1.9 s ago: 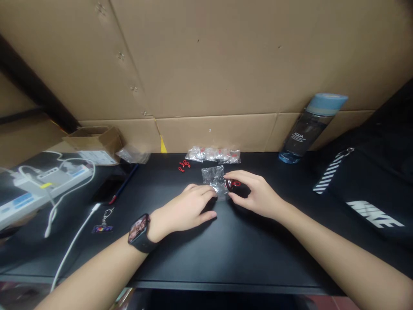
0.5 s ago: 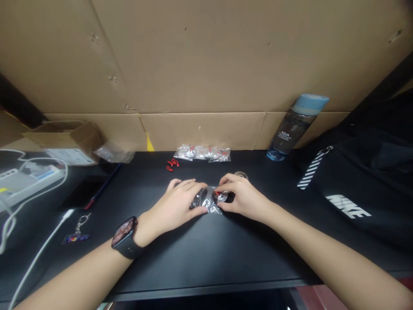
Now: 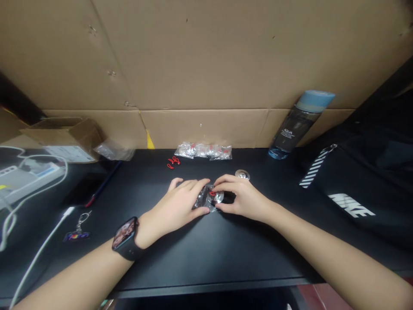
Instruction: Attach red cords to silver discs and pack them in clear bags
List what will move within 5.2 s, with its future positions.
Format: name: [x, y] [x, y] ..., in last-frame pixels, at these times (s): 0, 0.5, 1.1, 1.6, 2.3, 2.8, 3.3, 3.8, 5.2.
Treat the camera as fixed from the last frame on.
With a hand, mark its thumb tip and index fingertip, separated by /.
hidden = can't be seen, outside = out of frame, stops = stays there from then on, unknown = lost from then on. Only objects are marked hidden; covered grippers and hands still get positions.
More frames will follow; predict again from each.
clear plastic bag: [206, 199] [207, 200] [207, 199] [206, 200] [204, 198] [203, 197] [202, 195] [198, 192] [198, 190]
silver disc with red cord: [216, 196] [216, 197] [214, 197] [213, 198] [209, 197] [205, 196] [202, 194] [197, 191] [197, 190]
left hand: [209, 210]/[210, 184] [207, 209]/[211, 185] [206, 209]/[211, 186] [206, 211]/[211, 189] [206, 205]/[211, 192] [204, 206]/[211, 191] [201, 203]/[209, 186] [198, 198]/[202, 179] [195, 197]/[199, 180]
right hand: [218, 204]/[210, 194] [218, 208]/[217, 191] [222, 204]/[217, 189] [220, 201]/[213, 191] [215, 201]/[214, 196] [211, 200]/[208, 196] [221, 194]/[205, 193] [218, 207]/[200, 191] [220, 209]/[202, 192]

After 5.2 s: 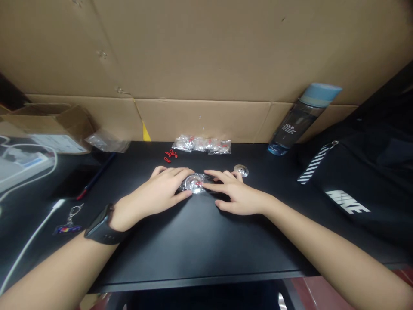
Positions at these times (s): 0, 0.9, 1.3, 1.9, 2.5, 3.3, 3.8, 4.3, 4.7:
clear plastic bag: [195, 183] [204, 191] [203, 197] [204, 191] [213, 185] [204, 187] [206, 191] [210, 192] [212, 192]
silver disc with red cord: [194, 183] [205, 190] [204, 197] [204, 192] [211, 189] [203, 194] [209, 192] stops
left hand: [192, 191]/[196, 174] [200, 200]/[207, 181] [200, 188]/[207, 175] [198, 181]/[202, 171] [205, 185]/[206, 186] [202, 179]/[202, 180] [197, 180]/[198, 182] [194, 189]/[202, 194] [205, 198]/[203, 191]
right hand: [217, 203]/[200, 186] [216, 192]/[211, 185] [214, 195]/[206, 188] [220, 180]/[213, 176] [226, 173]/[222, 172] [214, 187]/[211, 187] [216, 181]/[215, 181] [226, 187]/[211, 195] [214, 205]/[210, 191]

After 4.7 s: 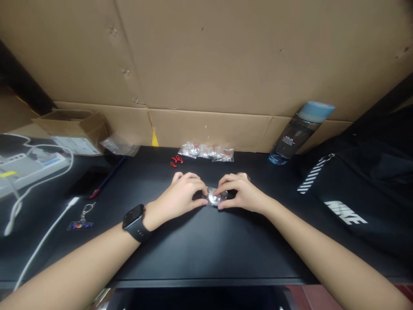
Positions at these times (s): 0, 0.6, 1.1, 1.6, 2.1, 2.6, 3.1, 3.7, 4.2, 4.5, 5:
clear plastic bag: [216, 197] [210, 200] [218, 186] [225, 155] stops
silver disc with red cord: [216, 197] [212, 200] [222, 186] [226, 155] stops
silver disc: [242, 177] [242, 177] [242, 177] [242, 177] [242, 177] [242, 177] [242, 177] [242, 182] [245, 181] [252, 179] [255, 181]
left hand: [209, 203]/[207, 196] [200, 191]/[198, 190] [193, 190]/[196, 182] [193, 190]/[200, 181] [200, 195]/[203, 178] unknown
right hand: [217, 210]/[214, 197] [216, 211]/[211, 202] [224, 189]/[218, 185] [232, 153]/[225, 150] [213, 218]/[208, 189] [221, 229]/[209, 200] [241, 187]/[238, 175] [244, 181]/[240, 180] [249, 176]/[240, 169] [250, 180]/[248, 179] [256, 188]/[249, 177]

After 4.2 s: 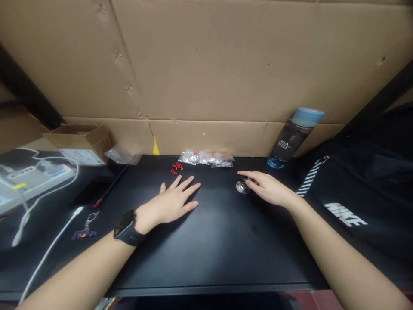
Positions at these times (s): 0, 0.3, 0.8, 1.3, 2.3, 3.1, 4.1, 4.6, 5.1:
silver disc: [243, 186] [250, 184] [253, 185] [256, 186] [223, 195] [222, 197] [219, 199] [215, 199] [216, 197]
red cord: hidden hidden hidden hidden [195, 190] [201, 187] [216, 200] [213, 199] [212, 199]
right hand: [247, 180]/[239, 174] [249, 184]/[247, 184] [256, 192]/[248, 182] [257, 189]/[249, 177] [225, 201]/[221, 190] [224, 204]/[218, 192] [220, 213]/[218, 193] [217, 213]/[216, 192] [219, 209]/[218, 193]

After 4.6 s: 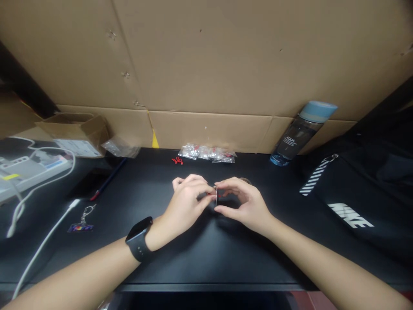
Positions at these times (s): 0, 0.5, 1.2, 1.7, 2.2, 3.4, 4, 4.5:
silver disc: [216, 196] [217, 195] [219, 195] [216, 198] [222, 201] [204, 193] stops
silver disc: hidden hidden hidden hidden hidden [244, 183] [242, 182] [234, 184]
red cord: [214, 195] [212, 196] [218, 194] [221, 193] [223, 192] [208, 190] stops
left hand: [214, 194]/[215, 198] [221, 201]/[214, 178] [221, 204]/[223, 187] [215, 204]/[220, 196] [216, 209]/[227, 199] [185, 175]/[188, 175] [176, 166]/[174, 166] [165, 168]/[162, 175]
right hand: [217, 210]/[217, 189] [219, 206]/[218, 190] [222, 194]/[220, 196] [229, 193]/[228, 195] [229, 190]/[228, 191] [247, 185]/[244, 175] [244, 187]/[237, 177] [236, 194]/[233, 178]

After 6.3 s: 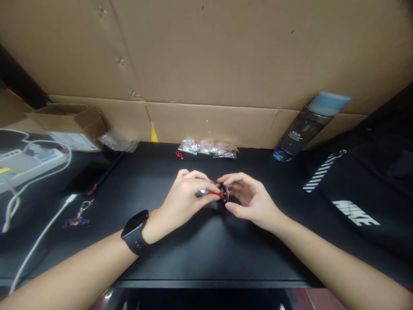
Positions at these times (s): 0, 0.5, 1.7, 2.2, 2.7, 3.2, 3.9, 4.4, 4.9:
silver disc: [224, 194] [224, 193] [222, 191] [217, 194] [217, 194] [218, 196] [221, 190] [217, 188] [223, 192]
red cord: [221, 195] [220, 191] [215, 190] [211, 189] [211, 190] [213, 193] [212, 189] [212, 186] [217, 193]
left hand: [220, 196]/[220, 193] [219, 190]/[220, 191] [217, 190]/[221, 194] [215, 192]/[218, 193] [217, 192]/[220, 194] [220, 195]/[222, 197] [222, 187]/[218, 183] [224, 201]/[220, 179] [226, 206]/[228, 184]
right hand: [227, 207]/[227, 187] [224, 206]/[227, 186] [224, 202]/[225, 183] [220, 205]/[217, 187] [219, 204]/[216, 190] [221, 206]/[219, 189] [224, 202]/[223, 184] [228, 191]/[227, 187] [229, 193]/[226, 194]

